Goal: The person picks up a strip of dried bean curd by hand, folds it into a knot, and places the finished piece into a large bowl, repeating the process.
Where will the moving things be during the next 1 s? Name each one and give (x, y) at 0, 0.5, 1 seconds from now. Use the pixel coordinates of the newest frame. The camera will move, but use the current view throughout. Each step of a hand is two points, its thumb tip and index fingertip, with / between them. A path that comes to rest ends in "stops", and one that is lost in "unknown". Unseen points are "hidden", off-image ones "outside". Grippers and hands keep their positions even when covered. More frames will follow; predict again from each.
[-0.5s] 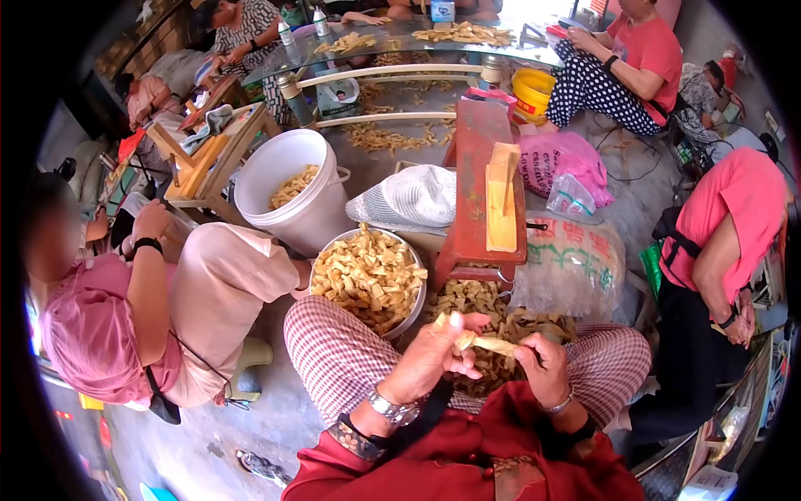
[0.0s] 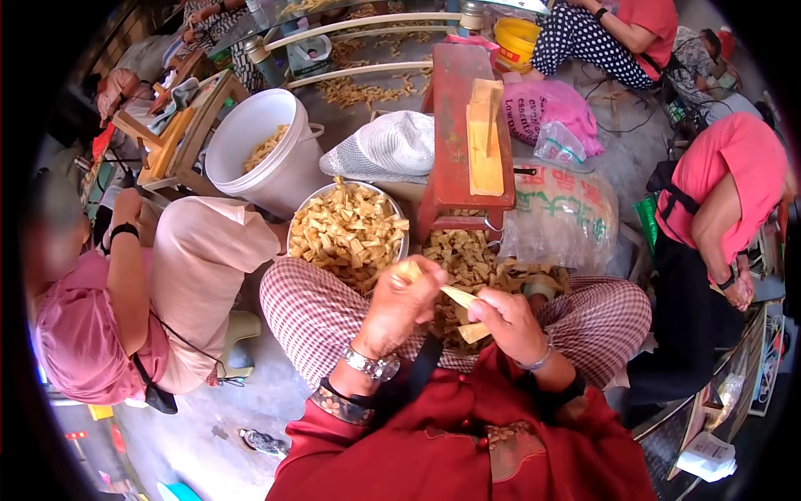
dried bean curd strip: (458, 297) (503, 148) (497, 163)
left hand: (441, 270)/(440, 277) (472, 130)/(474, 139) (456, 142)/(448, 158)
right hand: (473, 307)/(477, 312) (538, 156)/(544, 161) (534, 182)/(533, 181)

